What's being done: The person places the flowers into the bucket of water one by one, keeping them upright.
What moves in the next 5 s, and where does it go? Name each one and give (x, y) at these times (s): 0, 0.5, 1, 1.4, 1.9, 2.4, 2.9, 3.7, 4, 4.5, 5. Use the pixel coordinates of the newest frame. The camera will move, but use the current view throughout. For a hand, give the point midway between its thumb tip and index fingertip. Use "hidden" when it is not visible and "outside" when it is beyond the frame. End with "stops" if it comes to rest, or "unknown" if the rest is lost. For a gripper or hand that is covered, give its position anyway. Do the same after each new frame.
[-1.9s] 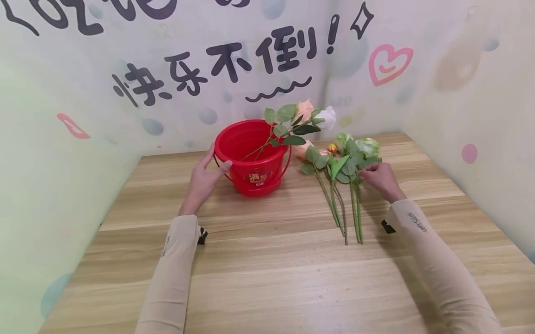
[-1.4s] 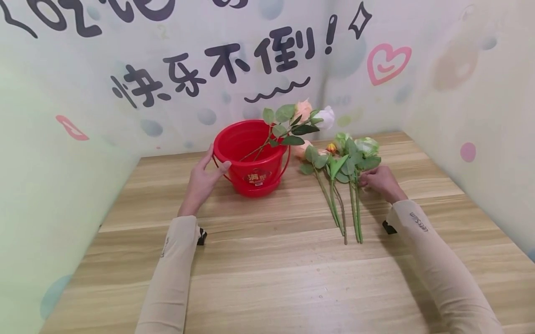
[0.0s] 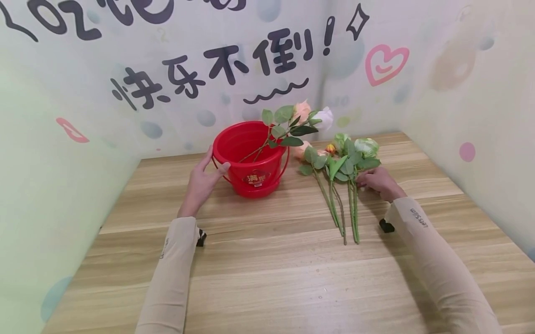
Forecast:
white rose with green-tinged petals: (358, 165) (359, 164) (365, 159) (366, 153) (364, 143) (358, 133) (344, 124) (331, 116) (329, 115) (331, 113) (327, 110)
right hand: (354, 179) (356, 177) (362, 168) (363, 160) (359, 151) (352, 143) (337, 136) (324, 124) (323, 120) (325, 116) (318, 116)

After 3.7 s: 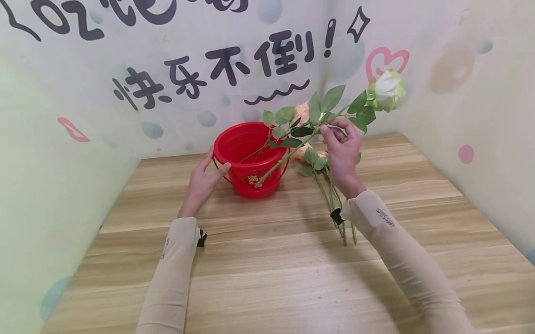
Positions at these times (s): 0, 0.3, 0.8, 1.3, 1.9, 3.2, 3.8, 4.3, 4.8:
white rose with green-tinged petals: (332, 117) (330, 117) (331, 114) (327, 112) (316, 113) (297, 124) stops
right hand: (325, 125) (324, 121) (326, 117) (319, 117) (303, 124) (289, 141) (324, 149) (346, 162) (351, 171)

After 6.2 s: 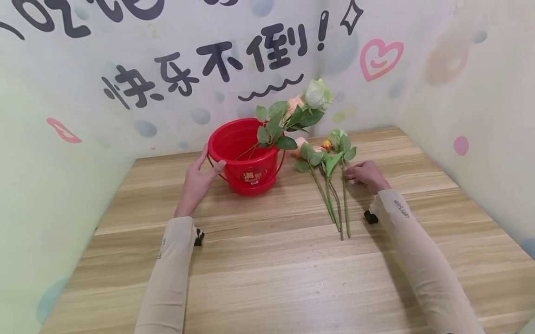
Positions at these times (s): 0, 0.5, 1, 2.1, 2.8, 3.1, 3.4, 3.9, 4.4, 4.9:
pale green rose: (344, 172) (343, 172) (343, 171) (350, 164) (357, 146) (355, 140) (352, 134) (343, 125) (328, 119) (317, 111)
right hand: (344, 173) (342, 174) (342, 174) (348, 165) (354, 148) (351, 144) (348, 140) (338, 135) (322, 130) (309, 124)

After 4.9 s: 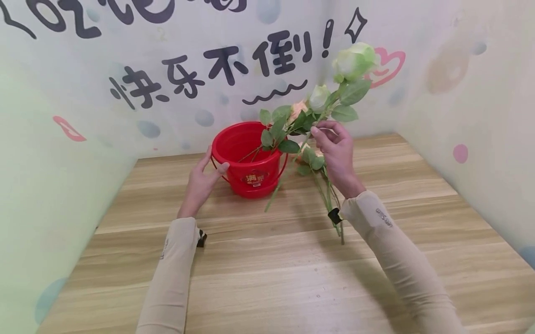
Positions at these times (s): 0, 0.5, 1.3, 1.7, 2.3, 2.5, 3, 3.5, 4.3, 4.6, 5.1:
pale green rose: (322, 116) (317, 109) (333, 95) (332, 97) (298, 126) (300, 129) stops
right hand: (313, 128) (309, 119) (323, 102) (320, 103) (284, 140) (289, 141) (309, 153) (332, 163) (335, 183) (331, 184) (328, 186)

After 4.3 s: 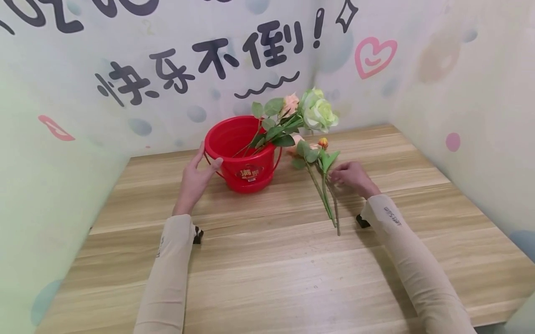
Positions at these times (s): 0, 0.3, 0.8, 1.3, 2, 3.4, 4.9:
orange-yellow tulip: (324, 172) (324, 172) (324, 172) (325, 172) (332, 172) (349, 161) (353, 137)
right hand: (330, 176) (326, 177) (322, 179) (324, 179) (329, 178) (345, 164) (340, 151)

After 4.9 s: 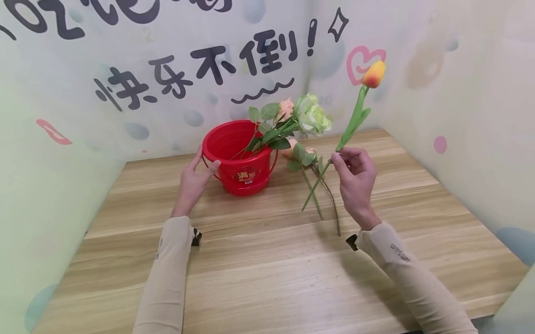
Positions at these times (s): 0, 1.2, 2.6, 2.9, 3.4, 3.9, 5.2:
orange-yellow tulip: (345, 138) (312, 107) (298, 112) (291, 117) (284, 119) (282, 119) (272, 133)
right hand: (333, 153) (295, 124) (281, 128) (275, 133) (269, 136) (266, 136) (300, 154)

